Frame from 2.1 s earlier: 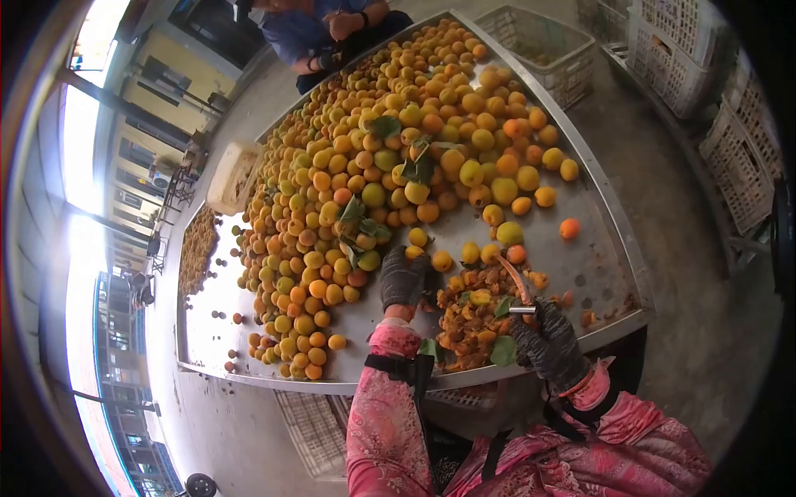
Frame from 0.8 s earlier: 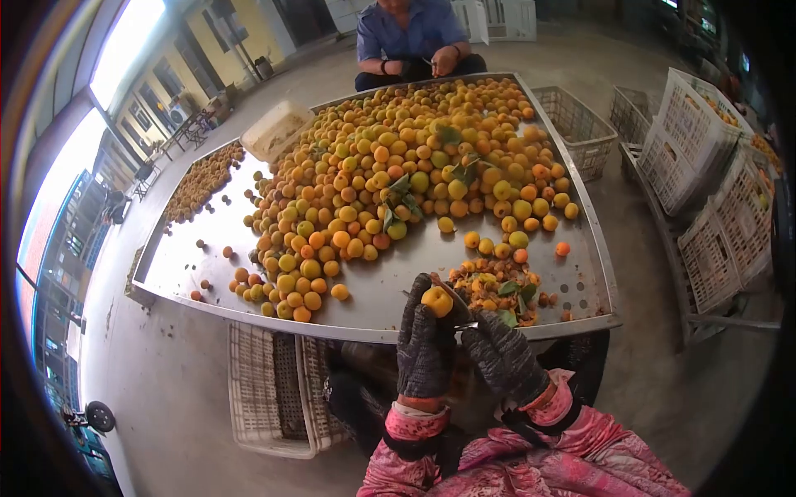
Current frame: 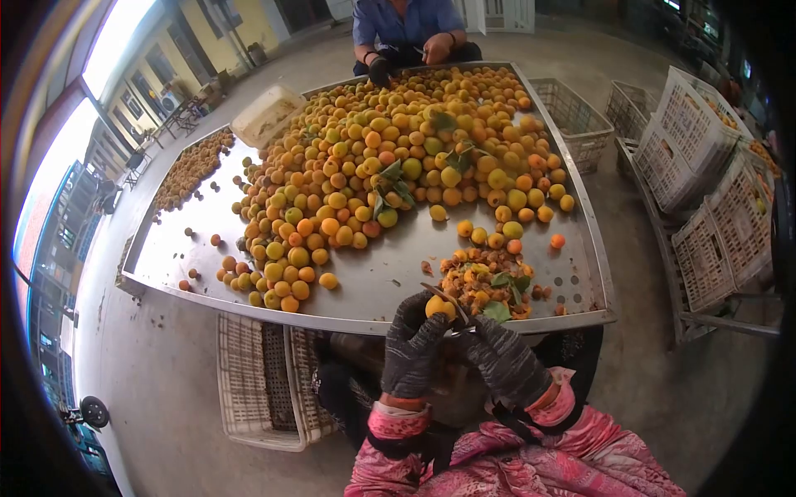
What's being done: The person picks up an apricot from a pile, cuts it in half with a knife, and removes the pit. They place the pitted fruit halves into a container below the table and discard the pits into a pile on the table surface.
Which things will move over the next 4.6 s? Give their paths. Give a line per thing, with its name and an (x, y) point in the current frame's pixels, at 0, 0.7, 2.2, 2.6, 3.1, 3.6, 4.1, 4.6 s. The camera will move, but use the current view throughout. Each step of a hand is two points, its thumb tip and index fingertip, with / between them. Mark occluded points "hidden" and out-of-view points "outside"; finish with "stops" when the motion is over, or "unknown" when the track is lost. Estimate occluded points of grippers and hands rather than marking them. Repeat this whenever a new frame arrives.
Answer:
curved knife with pitting tip: (463, 316) (463, 324) (466, 317) (461, 322) (472, 318) (450, 339) (441, 341) (434, 344)
yellow apricot: (440, 309) (438, 315) (450, 312) (449, 317) (455, 337) (429, 357) (393, 362) (416, 359)
left hand: (434, 312)/(432, 295) (434, 313)/(440, 297) (447, 315)/(450, 304) (453, 316)/(462, 312) (436, 336)/(453, 331) (408, 345)/(424, 339) (378, 355)/(392, 347) (413, 364)/(422, 353)
right hand: (472, 357)/(461, 332) (476, 362)/(464, 338) (472, 357)/(465, 331) (477, 373)/(463, 341) (468, 354)/(466, 324) (428, 375)/(440, 339) (426, 377)/(419, 352) (424, 375)/(415, 350)

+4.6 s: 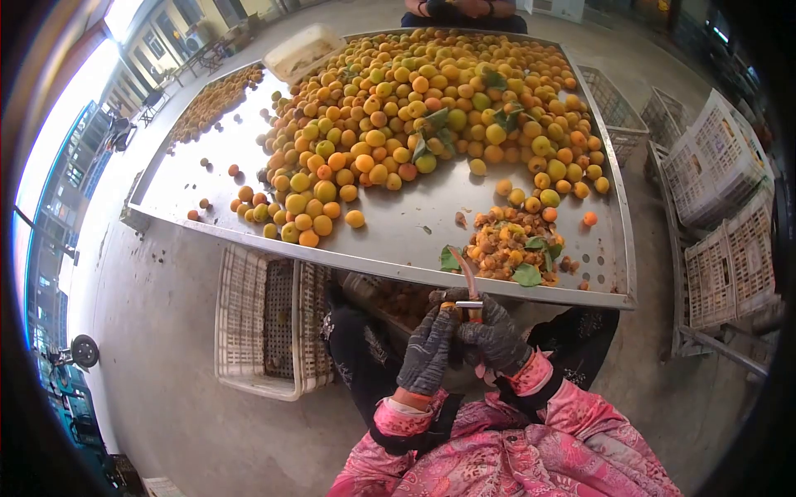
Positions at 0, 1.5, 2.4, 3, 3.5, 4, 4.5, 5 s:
curved knife with pitting tip: (473, 294) (595, 282) (577, 289) (563, 281) (576, 269) (485, 319) (518, 245) (548, 246)
yellow apricot: (448, 309) (504, 313) (506, 319) (495, 315) (486, 311) hidden hidden hidden
left hand: (445, 315)/(453, 305) (505, 316)/(504, 299) (517, 328)/(514, 300) (503, 313)/(510, 309) (483, 300)/(489, 292) (473, 304)/(484, 298) (441, 314)/(442, 301) (428, 264)/(434, 253)
right hand: (458, 327)/(451, 299) (558, 272)/(559, 263) (532, 286)/(536, 276) (517, 291)/(521, 287) (548, 271)/(543, 259) (484, 336)/(485, 306) (505, 265)/(510, 244) (536, 261)/(542, 250)

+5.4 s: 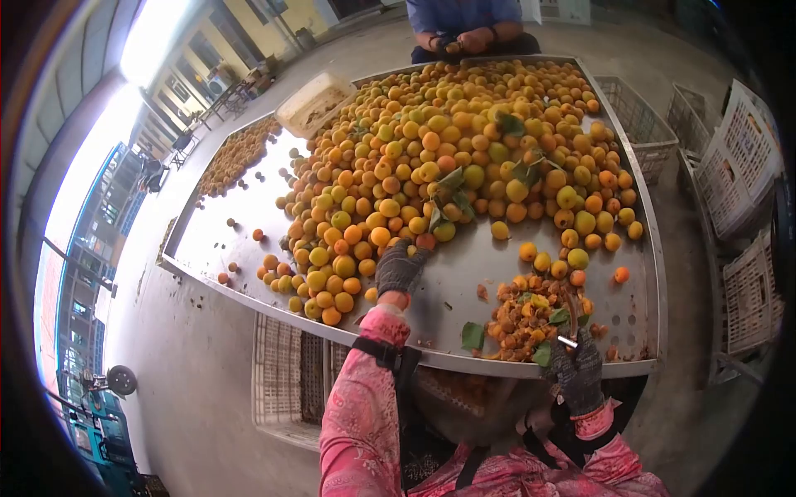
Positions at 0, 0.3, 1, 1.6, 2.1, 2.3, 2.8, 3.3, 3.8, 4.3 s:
curved knife with pitting tip: (572, 332) (572, 335) (572, 329) (522, 372) (525, 387) (529, 387) (520, 382) (521, 379) (519, 381) (534, 400)
red-blushed orange apricot: (425, 242) (435, 241) (484, 293) (493, 360) (498, 379) (504, 384) (502, 384) (503, 381) (499, 383) (506, 402)
left hand: (426, 246)/(409, 241) (445, 244)/(424, 233) (471, 301)/(477, 267) (477, 376)/(494, 338) (491, 394)/(496, 360) (500, 397)/(502, 368) (495, 399)/(502, 367) (490, 395)/(503, 364) (495, 400)/(509, 371) (509, 429)/(519, 381)
right hand: (558, 349)/(563, 339) (556, 352)/(561, 341) (559, 354)/(558, 343) (514, 412)/(511, 394) (515, 421)/(518, 394) (520, 424)/(514, 398) (507, 432)/(509, 401) (508, 429)/(507, 404) (508, 432)/(509, 405) (533, 442)/(524, 415)

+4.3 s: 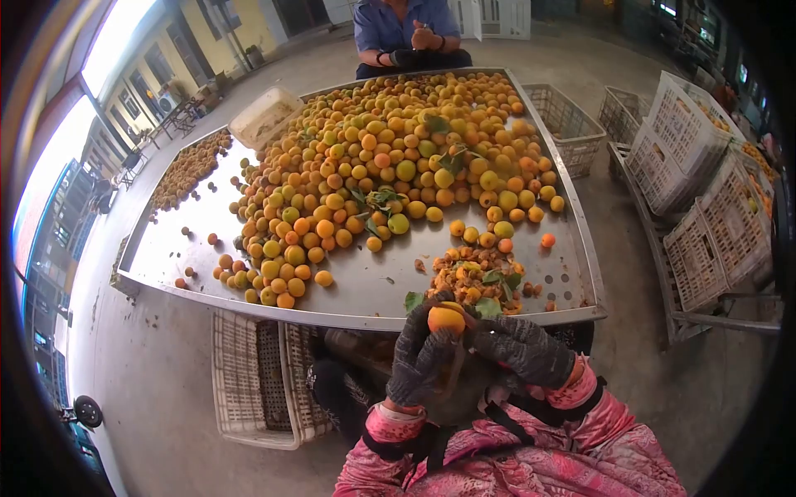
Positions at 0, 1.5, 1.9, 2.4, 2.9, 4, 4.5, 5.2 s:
curved knife with pitting tip: (473, 319) (494, 321) (461, 325) (448, 344) (523, 292) (547, 303) (518, 322) (454, 356)
red-blushed orange apricot: (446, 319) (424, 316) (450, 344) (383, 342) (413, 344) (458, 349) hidden hidden
left hand: (453, 336)/(454, 301) (430, 316)/(439, 309) (440, 344)/(451, 333) (363, 334)/(385, 327) (387, 333)/(416, 327) (446, 342)/(459, 333) (467, 343)/(470, 329) (430, 335)/(449, 335)
right hand: (482, 361)/(467, 336) (479, 351)/(473, 328) (448, 367)/(449, 323) (423, 365)/(425, 347) (495, 293)/(493, 270) (511, 301)/(511, 293) (477, 332)/(471, 321) (450, 360)/(446, 340)

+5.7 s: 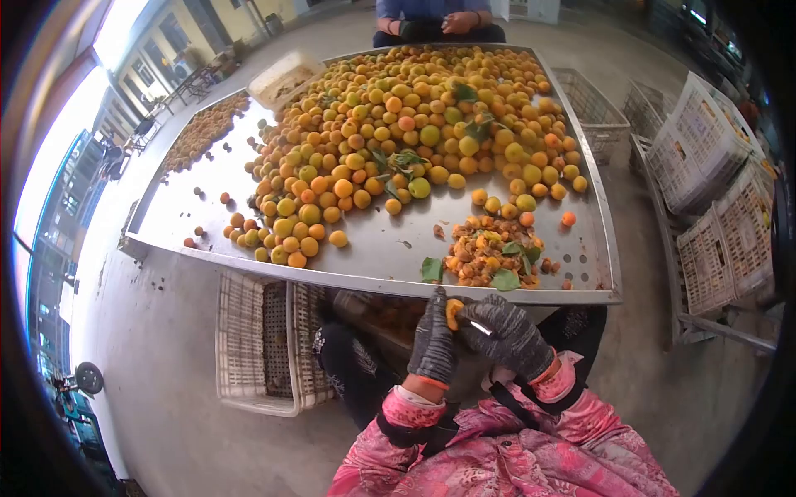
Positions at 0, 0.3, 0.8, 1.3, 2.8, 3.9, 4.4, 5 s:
curved knife with pitting tip: (476, 324) (486, 299) (517, 260) (525, 262) (495, 288) (504, 287) (503, 288) (510, 299)
orange apricot: (332, 215) (332, 215) (332, 215) (343, 188) (469, 280) (478, 286) (477, 281) (478, 292)
left hand: (440, 296)/(457, 299) (441, 325)/(446, 316) (386, 273)/(389, 266) (354, 182)/(335, 190) (462, 284)/(471, 257) (487, 291)/(483, 271) (484, 284)/(486, 270) (487, 300)/(481, 272)
right hand: (469, 335)/(467, 316) (468, 313)/(472, 296) (505, 272)/(517, 254) (511, 279)/(517, 269) (489, 320)/(502, 292) (496, 321)/(497, 293) (495, 321)/(496, 297) (509, 325)/(505, 298)

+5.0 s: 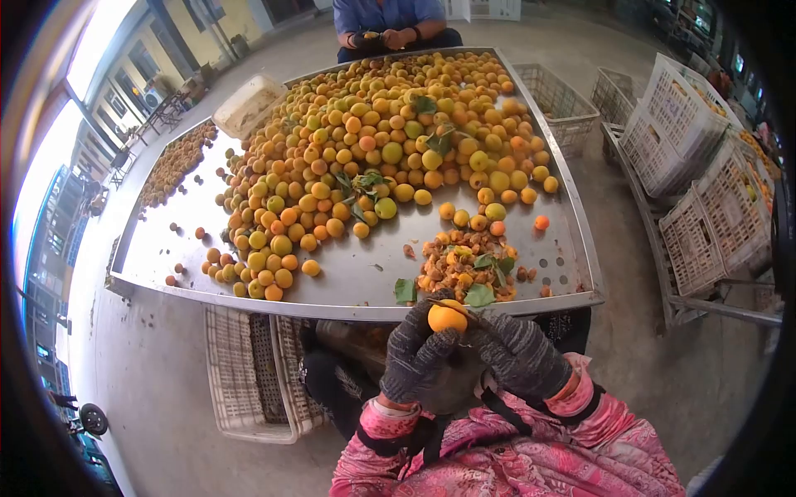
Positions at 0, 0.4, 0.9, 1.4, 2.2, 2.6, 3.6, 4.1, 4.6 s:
curved knife with pitting tip: (479, 322) (464, 315) (468, 324) (467, 324) (451, 337) (443, 333) (547, 292) (531, 276) (526, 301)
orange apricot: (446, 317) (441, 308) (443, 320) (443, 319) (432, 337) (380, 334) (448, 348) (455, 351) (449, 347)
left hand: (452, 329)/(446, 299) (439, 314)/(443, 299) (455, 324)/(449, 302) (458, 319)/(446, 303) (419, 321)/(438, 321) (357, 328)/(377, 318) (423, 332)/(443, 328) (462, 345)/(460, 332) (430, 329)/(447, 324)
right hand: (481, 348)/(473, 322) (463, 342)/(466, 316) (475, 358)/(461, 338) (470, 362)/(455, 342) (438, 356)/(433, 316) (425, 358)/(425, 338) (504, 295)/(512, 277) (508, 289)/(502, 272) (494, 320)/(485, 303)

